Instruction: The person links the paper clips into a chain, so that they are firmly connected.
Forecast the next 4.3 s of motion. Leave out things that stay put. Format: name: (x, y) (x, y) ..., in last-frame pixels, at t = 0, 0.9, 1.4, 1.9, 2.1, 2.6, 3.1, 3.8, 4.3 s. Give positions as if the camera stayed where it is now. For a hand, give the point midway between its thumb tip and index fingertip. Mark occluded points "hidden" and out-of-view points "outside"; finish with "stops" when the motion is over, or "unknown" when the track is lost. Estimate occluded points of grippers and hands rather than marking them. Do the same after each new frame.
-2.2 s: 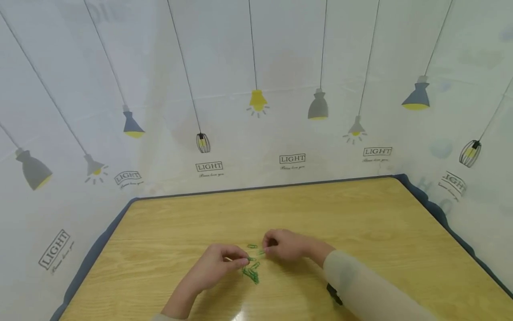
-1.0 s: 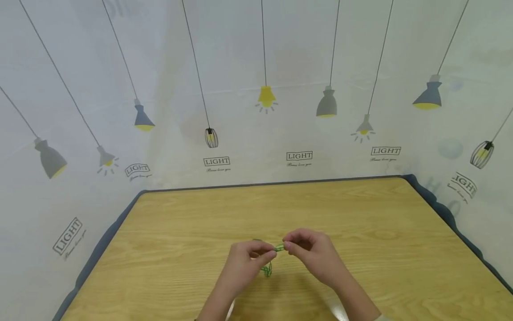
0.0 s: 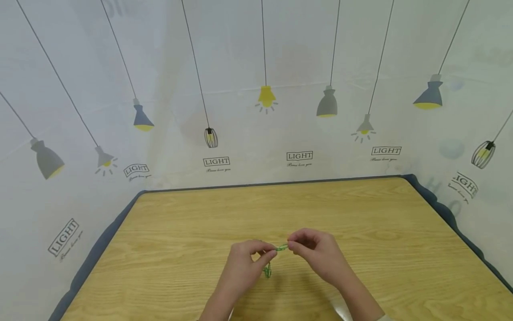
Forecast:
green paper clip chain: (268, 267) (281, 262) (273, 263) (266, 262) (266, 262) (263, 265) stops
green paper clip: (284, 246) (285, 239) (279, 244) (271, 241) (267, 239) stops
left hand: (278, 246) (280, 242) (278, 241) (269, 237) (264, 236) stops
right hand: (287, 239) (288, 236) (280, 240) (276, 233) (271, 233) (263, 250) stops

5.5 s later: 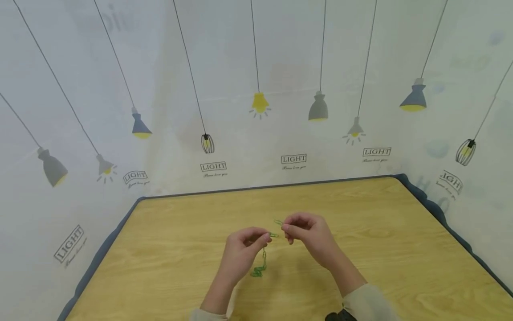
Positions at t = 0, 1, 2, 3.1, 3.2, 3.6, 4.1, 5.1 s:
green paper clip: (279, 223) (276, 234) (277, 234) (282, 230) (282, 230) (280, 230) (275, 234) (262, 232)
left hand: (271, 231) (270, 233) (270, 232) (273, 233) (275, 234) (280, 230) (273, 233) (260, 229)
right hand: (282, 223) (279, 230) (280, 231) (285, 227) (285, 227) (281, 228) (277, 231) (260, 212)

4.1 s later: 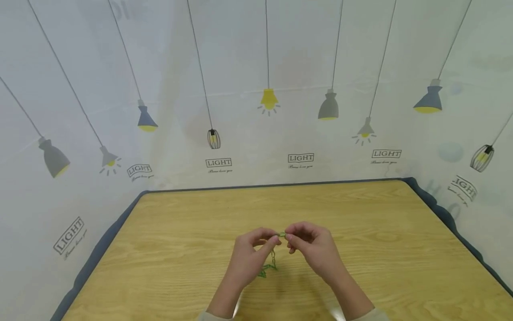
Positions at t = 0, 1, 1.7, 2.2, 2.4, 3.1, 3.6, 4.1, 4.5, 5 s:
green paper clip chain: (273, 262) (262, 262) (260, 262) (260, 262) (260, 263) (258, 263) (258, 263) (260, 263) stops
green paper clip: (282, 235) (269, 233) (261, 231) (257, 233) hidden hidden hidden hidden hidden hidden
green paper clip: hidden hidden (259, 242) (259, 242) (259, 242) (259, 242) (259, 243) (264, 232) (276, 216) (281, 231)
left hand: (280, 233) (266, 229) (258, 227) (257, 230) (257, 231) (252, 234) (252, 234) (257, 232) (262, 228) (268, 232)
right hand: (284, 232) (266, 212) (260, 230) (262, 236) (262, 237) (261, 237) (263, 238) (269, 228) (279, 216) (283, 229)

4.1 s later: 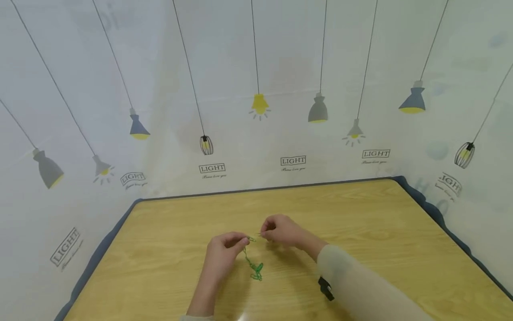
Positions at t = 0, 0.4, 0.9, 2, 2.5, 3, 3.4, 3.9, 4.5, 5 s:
green paper clip chain: (254, 266) (256, 265) (257, 266) (261, 266) (262, 261) stops
green paper clip: (258, 235) (269, 218) (274, 233) (277, 230) (277, 229) (278, 229) (276, 229) (277, 229) (278, 230) (284, 229)
left hand: (251, 234) (256, 231) (261, 234) (267, 231) stops
right hand: (263, 230) (272, 218) (276, 231) (280, 226) (281, 224) (281, 224) (280, 224) (282, 225) (283, 226) (286, 223)

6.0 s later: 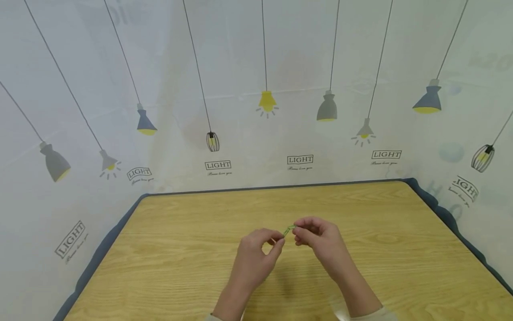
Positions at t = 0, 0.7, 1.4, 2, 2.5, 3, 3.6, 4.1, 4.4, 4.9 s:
green paper clip chain: (284, 236) (280, 241) (284, 232) (290, 231) (293, 226) (286, 222) (288, 244) (285, 262) (287, 250) (289, 244)
left hand: (283, 236) (284, 235) (274, 240) (264, 244) (255, 242) (243, 225) (259, 224) (279, 228) (288, 225) (289, 223)
right hand: (293, 223) (300, 215) (317, 205) (326, 207) (334, 204) (335, 205) (317, 210) (302, 211) (296, 215) (297, 215)

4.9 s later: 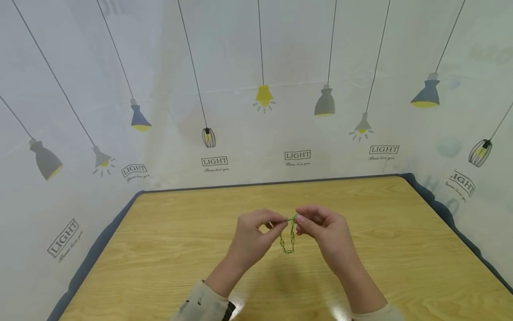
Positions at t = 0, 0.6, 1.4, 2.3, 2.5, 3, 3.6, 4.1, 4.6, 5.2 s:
green paper clip chain: (287, 241) (287, 238) (289, 241) (294, 236) (295, 236) (292, 231) (291, 226) (287, 230) (281, 240) (279, 251)
left hand: (286, 219) (287, 219) (288, 218) (288, 217) (287, 216) (284, 214) (279, 214) (278, 223) (273, 232) (271, 246)
right hand: (295, 212) (296, 211) (296, 211) (295, 213) (295, 213) (294, 214) (298, 216) (291, 223) (286, 231) (284, 245)

